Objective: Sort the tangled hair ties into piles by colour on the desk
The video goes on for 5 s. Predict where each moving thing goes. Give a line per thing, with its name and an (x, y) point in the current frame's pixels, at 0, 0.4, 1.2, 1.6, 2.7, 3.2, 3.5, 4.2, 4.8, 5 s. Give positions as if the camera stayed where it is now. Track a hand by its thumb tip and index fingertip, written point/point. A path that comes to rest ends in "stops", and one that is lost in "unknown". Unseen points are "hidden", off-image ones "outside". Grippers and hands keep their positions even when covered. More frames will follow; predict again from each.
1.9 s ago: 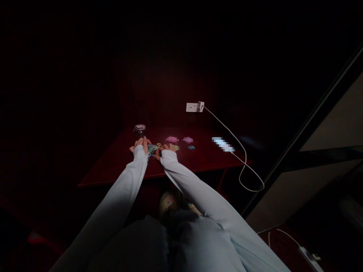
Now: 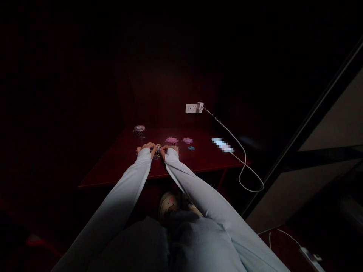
small blue hair tie: hidden (160, 146) (161, 147) (168, 147) (192, 147) hidden hidden hidden hidden hidden
left hand: (155, 146)/(156, 151) (154, 145)/(156, 149) (156, 146)/(157, 150) (155, 146)/(156, 150) (155, 145)/(156, 150) (147, 141)/(150, 147) (147, 140)/(150, 148) (150, 141)/(152, 149) (152, 143)/(155, 148) (152, 143)/(156, 148)
right hand: (160, 149)/(160, 152) (164, 146)/(162, 150) (164, 149)/(163, 152) (169, 146)/(168, 149) (193, 143)/(193, 145) (188, 144)/(188, 144) (159, 156)/(160, 153) (156, 155)/(158, 156) stops

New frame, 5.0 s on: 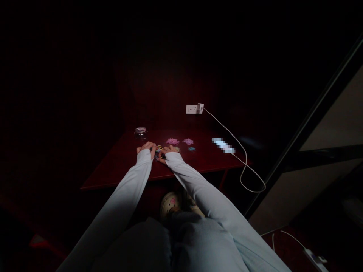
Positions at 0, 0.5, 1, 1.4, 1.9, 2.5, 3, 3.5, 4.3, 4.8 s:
small blue hair tie: hidden hidden hidden hidden hidden (162, 149) (162, 148) (168, 147) (193, 148) hidden
left hand: (153, 144)/(156, 150) (155, 146)/(157, 152) (156, 148)/(157, 153) (157, 146)/(157, 153) (158, 147)/(159, 152) (158, 147)/(159, 152) (156, 145)/(157, 151) (153, 144)/(155, 150) (153, 144)/(155, 150) (135, 144)/(144, 148)
right hand: (156, 158)/(160, 158) (158, 154)/(160, 156) (160, 152)/(161, 153) (160, 152)/(161, 153) (161, 150)/(161, 153) (162, 149)/(162, 153) (164, 148)/(164, 152) (166, 146)/(165, 150) (195, 145)/(195, 147) (169, 155)/(167, 152)

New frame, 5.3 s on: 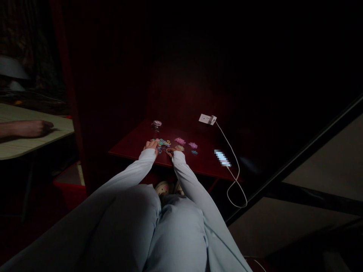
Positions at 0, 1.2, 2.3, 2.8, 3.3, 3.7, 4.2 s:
left hand: (156, 148)/(159, 147) (163, 147)/(162, 149) (170, 147)/(170, 150) stops
right hand: (169, 153)/(167, 151) (175, 147)/(177, 151) (173, 146)/(172, 150) (172, 147)/(173, 153) stops

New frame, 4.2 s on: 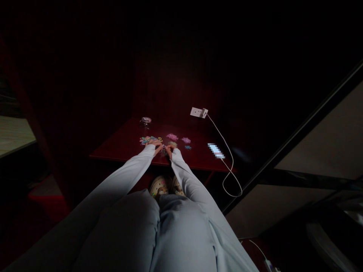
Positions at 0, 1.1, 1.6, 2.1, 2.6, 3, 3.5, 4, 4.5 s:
small blue hair tie: (164, 147) (166, 147) (186, 147) (189, 148) (189, 147) hidden hidden hidden hidden
left hand: (161, 146)/(161, 150) (163, 147)/(162, 152) (151, 140)/(150, 140) (149, 139)/(149, 140) (146, 138)/(148, 139) (139, 142)/(143, 137) (144, 140)/(147, 139) (149, 140)/(151, 141) (150, 141)/(152, 141)
right hand: (164, 145)/(165, 150) (167, 144)/(168, 149) (188, 146)/(188, 149) (193, 145)/(191, 149) (193, 145)/(189, 148) (157, 148)/(156, 146) (156, 148)/(158, 150) (160, 141)/(164, 145) (155, 148)/(161, 151)

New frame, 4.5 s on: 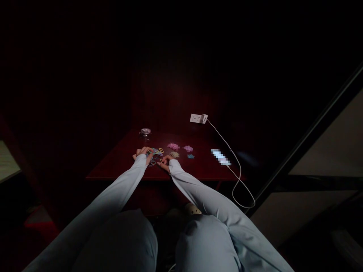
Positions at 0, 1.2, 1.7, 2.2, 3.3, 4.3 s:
left hand: (150, 154)/(153, 153) (154, 145)/(157, 144) (160, 144)/(163, 148) (160, 146)/(158, 150) (160, 142)/(157, 148) (158, 144)/(157, 149)
right hand: (156, 162)/(162, 163) (165, 144)/(163, 150) (161, 148)/(157, 151) (161, 146)/(159, 152) (162, 147)/(160, 151) (164, 147)/(163, 151)

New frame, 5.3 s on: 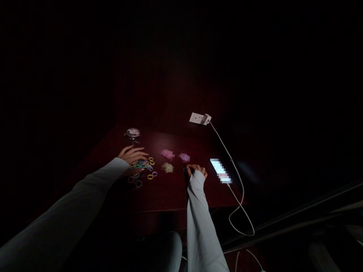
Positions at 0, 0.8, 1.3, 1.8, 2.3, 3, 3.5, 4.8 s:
small blue hair tie: hidden hidden (145, 157) hidden hidden hidden (153, 155) (155, 156)
left hand: (143, 166)/(147, 161) (142, 155)/(143, 164) (142, 151)/(142, 157) (149, 156)/(145, 160) (150, 158)/(147, 163) (151, 157)/(147, 163) (150, 153)/(146, 160) (150, 153)/(146, 160)
right hand: (189, 163)/(187, 166) (142, 177)/(143, 176) (144, 156)/(145, 159) (147, 156)/(147, 156) (148, 155)/(150, 153) (149, 155)/(148, 150) (153, 154)/(152, 159) (156, 154)/(156, 159)

